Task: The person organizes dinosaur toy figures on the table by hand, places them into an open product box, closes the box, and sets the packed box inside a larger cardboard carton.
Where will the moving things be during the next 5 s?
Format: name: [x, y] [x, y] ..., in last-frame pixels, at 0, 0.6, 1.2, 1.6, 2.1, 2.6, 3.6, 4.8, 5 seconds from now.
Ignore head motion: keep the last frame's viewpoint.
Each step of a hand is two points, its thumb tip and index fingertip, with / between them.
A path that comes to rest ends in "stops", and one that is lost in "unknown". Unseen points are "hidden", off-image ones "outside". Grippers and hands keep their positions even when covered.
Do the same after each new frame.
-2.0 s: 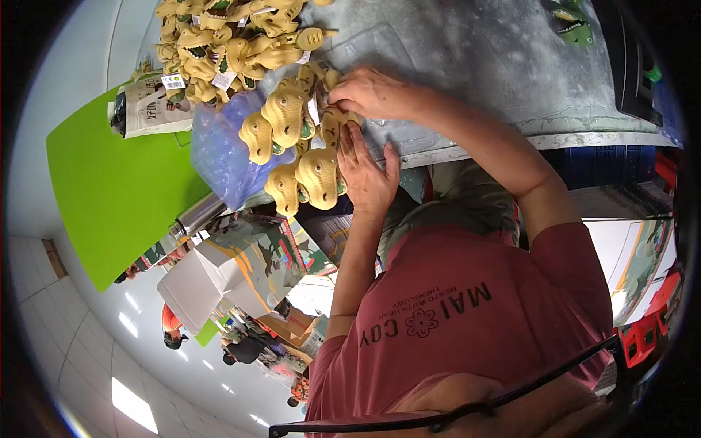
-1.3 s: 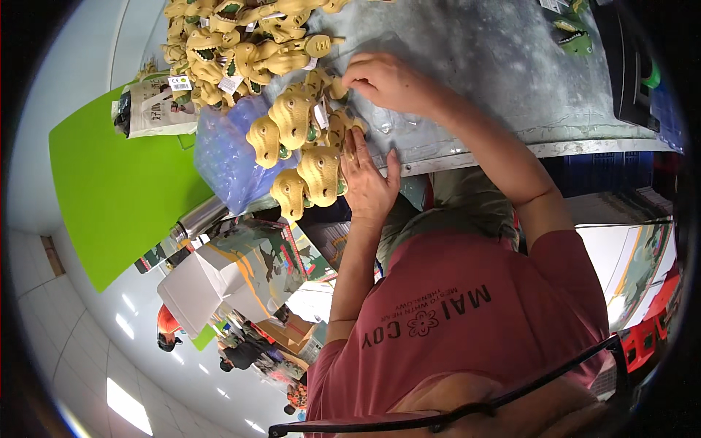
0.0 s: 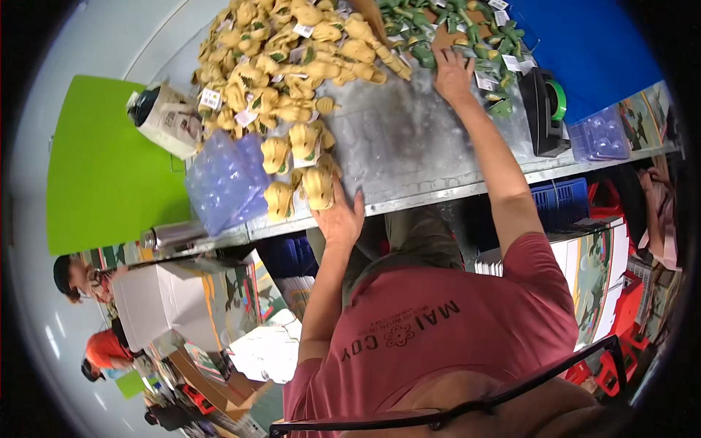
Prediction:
green dinosaur toy: [451, 55] [433, 104] [414, 86] [430, 72] [407, 81] [366, 93] [351, 137] [314, 125] [307, 127]
left hand: [358, 194]/[329, 171] [369, 202]/[346, 181] [363, 201]/[335, 177] [364, 200]/[336, 180] [360, 195]/[322, 178] [361, 199]/[323, 184] [385, 178]/[355, 158] [381, 176]/[353, 154] [381, 175]/[350, 151]
right hand: [441, 66]/[436, 45] [444, 74]/[438, 82] [427, 77]/[398, 78] [435, 72]/[413, 77] [406, 75]/[394, 79] [357, 102]/[350, 93] [347, 134]/[337, 122] [333, 123]/[329, 117] [329, 131]/[330, 127]

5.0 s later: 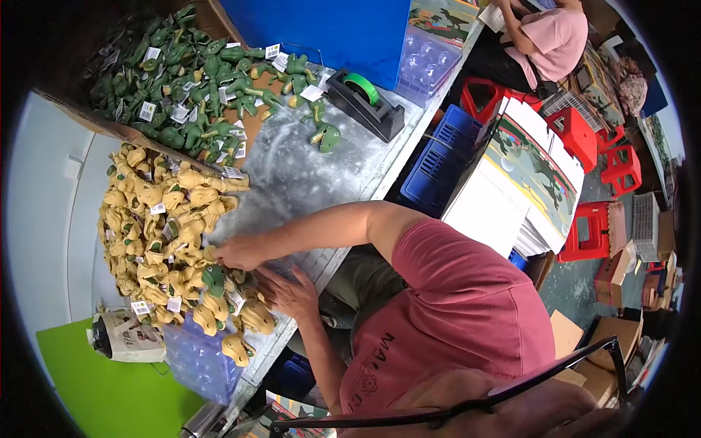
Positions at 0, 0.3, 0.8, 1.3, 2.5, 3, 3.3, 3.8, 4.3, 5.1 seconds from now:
green dinosaur toy: [217, 277] [217, 284] [236, 262] [227, 273] [254, 248] [246, 284] [240, 288] [237, 295] stops
left hand: [293, 268]/[258, 271] [294, 269]/[257, 268] [297, 265]/[259, 267] [294, 266]/[255, 265] [298, 262]/[260, 264] [302, 285]/[265, 275] [296, 277]/[258, 272] [297, 272]/[254, 271] stops
right hand: [233, 267]/[232, 264] [237, 269]/[224, 263] [242, 264]/[229, 264] [244, 271]/[225, 260] [259, 257]/[234, 255] [246, 260]/[235, 270] [248, 264]/[234, 273] [233, 251]/[222, 269] [235, 262]/[223, 274] [258, 309]/[222, 302]

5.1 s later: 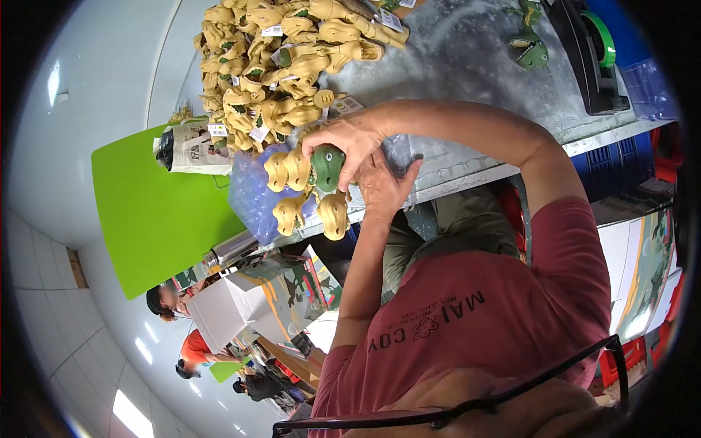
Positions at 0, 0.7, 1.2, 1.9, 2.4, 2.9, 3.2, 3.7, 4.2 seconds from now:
green dinosaur toy: [330, 164] [326, 153] [343, 160] [344, 171] [343, 173] [344, 174] [346, 172] [341, 174] [346, 154]
left hand: [418, 165]/[369, 138] [416, 163]/[374, 139] [405, 170]/[367, 144] [379, 153]/[367, 146] [384, 156]/[365, 148] [378, 161]/[360, 153] [387, 171]/[371, 155] [409, 194]/[379, 173] [412, 186]/[381, 169]
right hand: [347, 188]/[311, 160] [335, 177]/[318, 149] [387, 121]/[380, 105] [379, 129]/[368, 125] [378, 118]/[374, 108] [372, 121]/[373, 119] [383, 126]/[376, 120] [371, 154]/[352, 142] [372, 143]/[361, 131]

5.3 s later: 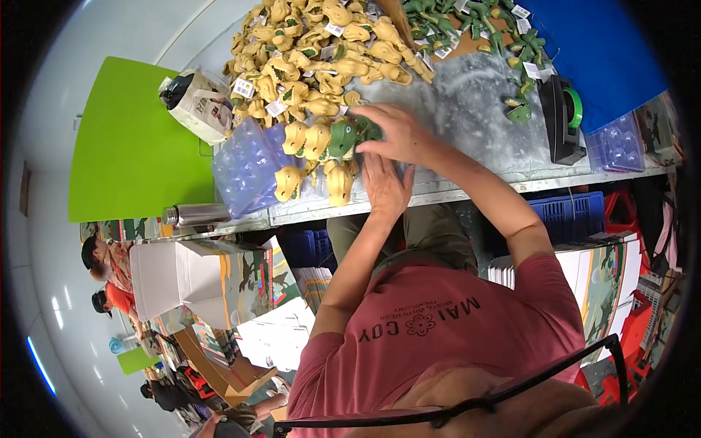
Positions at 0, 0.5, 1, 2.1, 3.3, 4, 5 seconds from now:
green dinosaur toy: [520, 102] [520, 102] [516, 103] [423, 135] [444, 181] [448, 180] [464, 190]
left hand: [411, 169]/[382, 145] [410, 166]/[385, 139] [410, 172]/[375, 149] [418, 174]/[419, 168] [427, 200]/[423, 166] [413, 206]/[413, 177] [417, 212]/[419, 196]
right hand: [365, 145]/[357, 111] [356, 148]/[352, 115] [505, 119]/[515, 95] [411, 109]/[409, 111] [436, 162]/[419, 177] [441, 161]/[422, 167] [453, 168]/[434, 173]

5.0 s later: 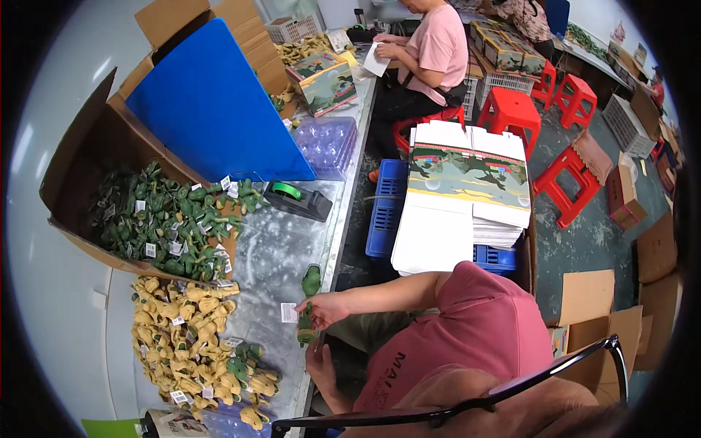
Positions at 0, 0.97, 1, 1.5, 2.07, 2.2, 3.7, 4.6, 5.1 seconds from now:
green dinosaur toy: [308, 310] [305, 315] [306, 314] [310, 310] [331, 255] [357, 213] [328, 89] [352, 124] [349, 123]
left hand: [325, 346]/[316, 340] [324, 355]/[316, 348] [325, 354]/[317, 348] [329, 353]/[319, 347] [325, 323]/[320, 317] [325, 296]/[320, 289] [327, 283]/[324, 277] [338, 282]/[335, 277] [339, 280]/[336, 275]
right hand: [295, 310]/[296, 323] [292, 318]/[299, 331] [292, 318]/[300, 331] [296, 314]/[302, 326] [319, 258]/[318, 262] [345, 215]/[341, 220] [322, 88]/[324, 84] [354, 122]/[355, 120] [348, 122]/[351, 118]

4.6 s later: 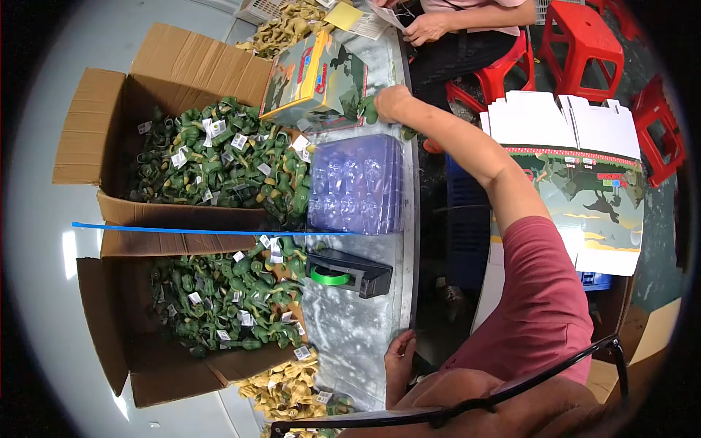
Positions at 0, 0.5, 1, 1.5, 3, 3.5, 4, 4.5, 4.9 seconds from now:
green dinosaur toy: [386, 115] [381, 116] [383, 81] [365, 102] [409, 346] [414, 341] [420, 331] [413, 340] [410, 345]
left hand: [413, 341]/[410, 332] [413, 340]/[410, 331] [415, 338]/[412, 330] [414, 337]/[411, 329] [427, 387]/[421, 379] [429, 384]/[425, 376] [432, 381]/[427, 372] [430, 385]/[427, 377] [430, 388]/[425, 380]
right hand: [387, 113]/[387, 107] [378, 116]/[381, 105] [377, 79]/[387, 75] [374, 108]/[380, 100] [395, 348]/[393, 354] [403, 342]/[399, 346] [408, 332]/[404, 339] [402, 341]/[399, 346] [398, 344]/[395, 349]

